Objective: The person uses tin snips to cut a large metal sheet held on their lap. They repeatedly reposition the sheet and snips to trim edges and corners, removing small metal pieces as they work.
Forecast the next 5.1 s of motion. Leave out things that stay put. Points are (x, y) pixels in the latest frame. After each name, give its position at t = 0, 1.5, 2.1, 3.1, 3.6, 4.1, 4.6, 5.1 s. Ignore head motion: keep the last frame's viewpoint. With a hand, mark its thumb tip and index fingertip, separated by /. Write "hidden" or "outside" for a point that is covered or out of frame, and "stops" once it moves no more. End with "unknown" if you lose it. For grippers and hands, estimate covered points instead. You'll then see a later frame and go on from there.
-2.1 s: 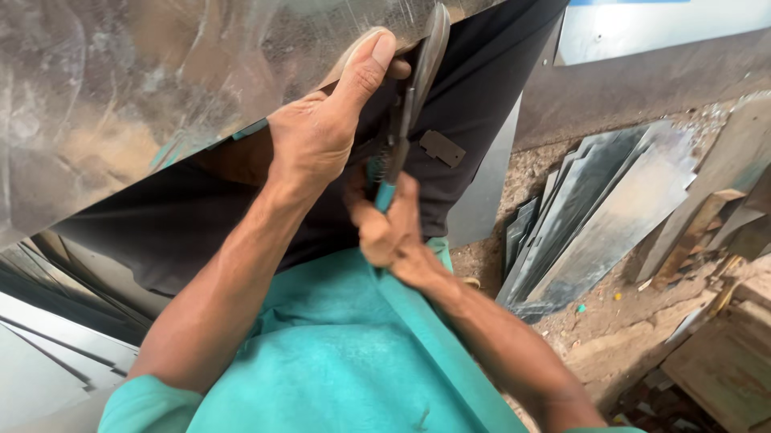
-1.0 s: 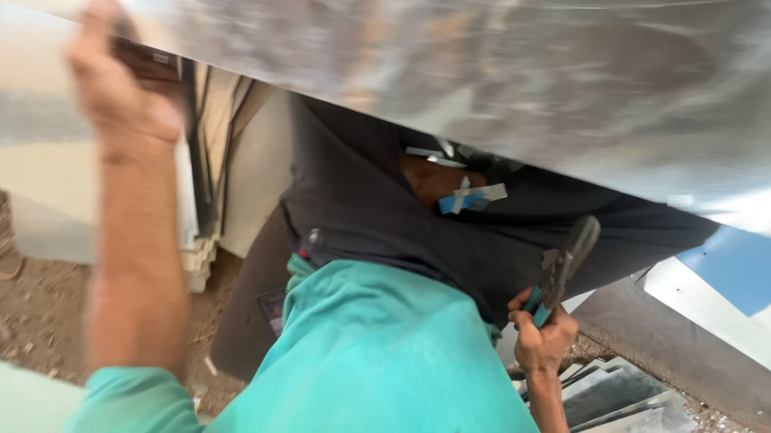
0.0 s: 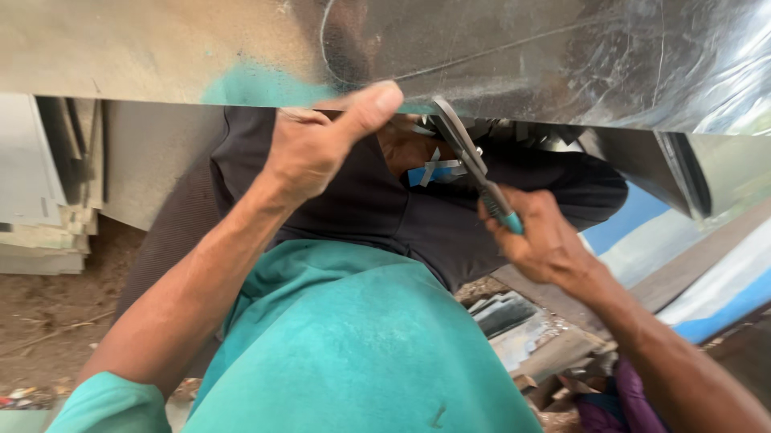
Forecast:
teal-handled tin snips: (472, 162) (450, 264) (450, 264) (450, 264) (450, 264) (450, 264) (403, 241) (474, 272)
large galvanized metal sheet: (385, 54) (413, 57) outside (480, 82) (489, 91) (464, 106) (531, 129) (559, 136)
left hand: (382, 105)/(386, 89) (453, 215)/(453, 207) (193, 78)/(183, 68) (501, 164)/(509, 158) (509, 185)/(510, 175) (492, 188)/(510, 164) (523, 166)/(515, 165) (557, 228)/(547, 210)
right hand: (504, 226)/(491, 218) (470, 228)/(490, 193) (536, 223)/(550, 217) (554, 239)/(551, 229) unknown

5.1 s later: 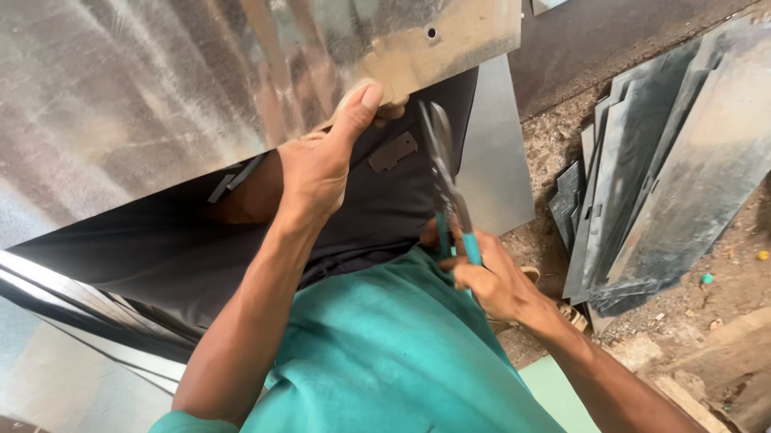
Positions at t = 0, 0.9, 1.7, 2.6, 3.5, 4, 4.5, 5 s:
teal-handled tin snips: (446, 180) (432, 206) (289, 218) (244, 221) (376, 169) (184, 206) (185, 190) (383, 144)
large galvanized metal sheet: (205, 84) (132, 163) (8, 252) outside outside outside outside (91, 139)
small rectangular metal offcut: hidden hidden hidden (226, 243) (186, 213) (186, 213) (186, 213) hidden
left hand: (371, 100)/(372, 78) (221, 205)/(207, 181) (150, 279)/(169, 277) (166, 287)/(182, 287) (186, 266)/(196, 263) (27, 349)/(21, 330) (31, 343)/(36, 334) (243, 151)/(255, 137)
right hand: (455, 264)/(432, 227) (453, 248)/(440, 240) (337, 280)/(321, 242) (296, 261)/(296, 252) (409, 211)/(397, 220) (264, 235)/(250, 221) (240, 196)/(242, 195) (394, 246)/(375, 219)

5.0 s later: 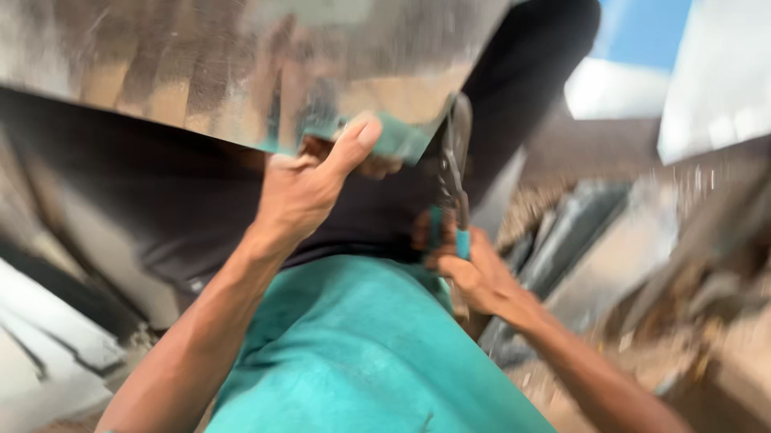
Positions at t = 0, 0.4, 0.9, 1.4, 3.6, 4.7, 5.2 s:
teal-handled tin snips: (453, 180) (447, 195) (461, 185) (365, 164) (407, 233) stops
large galvanized metal sheet: (265, 66) (384, 84) (382, 83) (204, 127) hidden hidden hidden
large galvanized metal sheet: (626, 66) (626, 66) (626, 66) (626, 66) outside outside (303, 11)
small dark notched metal template: (432, 166) (432, 166) (432, 166) (432, 166) (432, 166) hidden (573, 103)
left hand: (362, 138)/(366, 128) (450, 136)/(446, 127) (452, 144)/(454, 128) (245, 173)/(239, 162) unknown
right hand: (433, 270)/(413, 239) (422, 270)/(410, 222) (423, 252)/(410, 229) (404, 227)/(393, 212) (516, 151)/(511, 159) (439, 186)/(449, 168) (577, 109)/(585, 98)

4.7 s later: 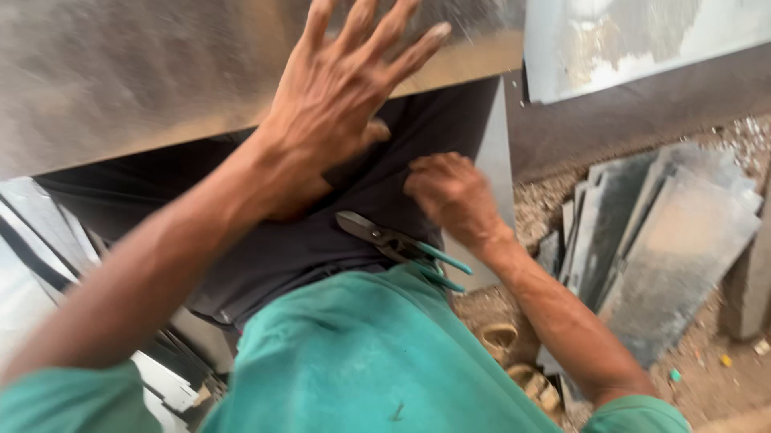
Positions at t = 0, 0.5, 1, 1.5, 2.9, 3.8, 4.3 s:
teal-handled tin snips: (392, 242) (392, 242) (392, 242) (392, 242) (400, 247) (492, 196) (492, 183)
large galvanized metal sheet: (217, 72) (249, 90) (266, 73) (268, 105) (265, 86) (265, 86) (235, 167)
small dark notched metal template: hidden (501, 86) (524, 101) hidden (433, 147) stops
left hand: (387, 106)/(441, 20) (375, 88)/(435, 37) (376, 81)/(430, 34) (386, 87)/(437, 36) (371, 233)/(396, 251) (457, 153)/(466, 144) (200, 231)/(195, 251)
right hand: (408, 195)/(412, 177) (496, 92)/(502, 80) (535, 103)/(519, 86) (421, 121)/(434, 102) (469, 310)/(470, 315) (479, 289)/(464, 272) (510, 229)/(490, 214)

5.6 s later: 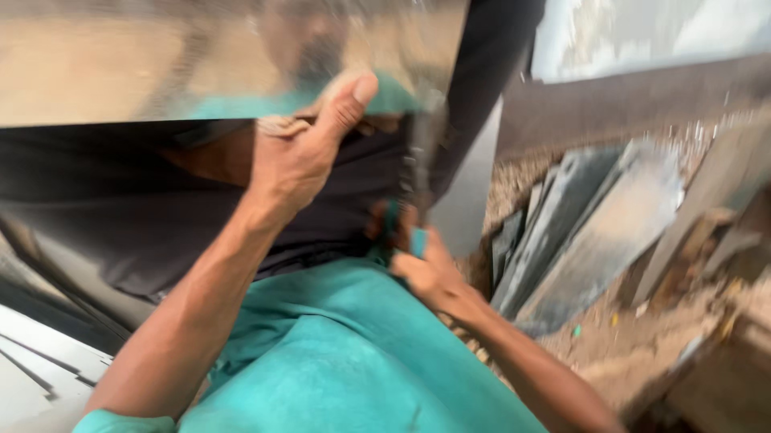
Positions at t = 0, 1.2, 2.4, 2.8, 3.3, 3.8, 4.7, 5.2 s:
teal-handled tin snips: (416, 168) (412, 152) (405, 109) (393, 112) (430, 175) (381, 149) (355, 132) (429, 176)
large galvanized metal sheet: (241, 58) (246, 80) outside outside (239, 25) (261, 25) (226, 60) (197, 70)
small rectangular metal offcut: hidden hidden hidden hidden hidden hidden (237, 159) (217, 150)
left hand: (358, 103)/(364, 82) (365, 120)/(369, 102) outside outside (344, 63)/(349, 42) (241, 184)/(168, 124) (196, 213)/(191, 171) (319, 83)/(259, 13)
right hand: (396, 266)/(375, 213) (385, 223)/(373, 207) (356, 205)/(335, 157) (341, 201)/(327, 169) (405, 242)/(404, 237) (454, 215)/(415, 180) (430, 176)/(436, 172) (438, 235)/(443, 237)

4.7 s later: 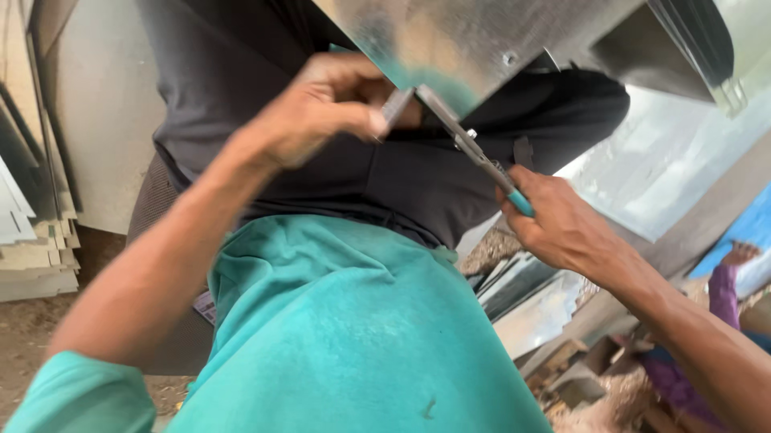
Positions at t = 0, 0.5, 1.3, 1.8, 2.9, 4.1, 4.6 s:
teal-handled tin snips: (472, 147) (464, 211) (505, 162) (507, 164) (505, 138) (509, 140) (557, 167)
large galvanized metal sheet: (470, 42) (405, 21) (508, 9) outside outside outside outside
small rectangular metal offcut: (395, 109) (388, 91) (376, 62) stops
left hand: (395, 130)/(412, 98) (514, 100)/(514, 32) (577, 89)/(573, 80) (461, 48)/(462, 56) (471, 33)/(478, 31) (557, 46)/(549, 39) (576, 82)/(567, 60)
right hand: (516, 208)/(515, 208) (451, 261)/(449, 265) (462, 224)/(457, 187) (468, 224)/(459, 202) (524, 214)/(505, 190) (479, 195)/(492, 184) (500, 217)/(491, 206)

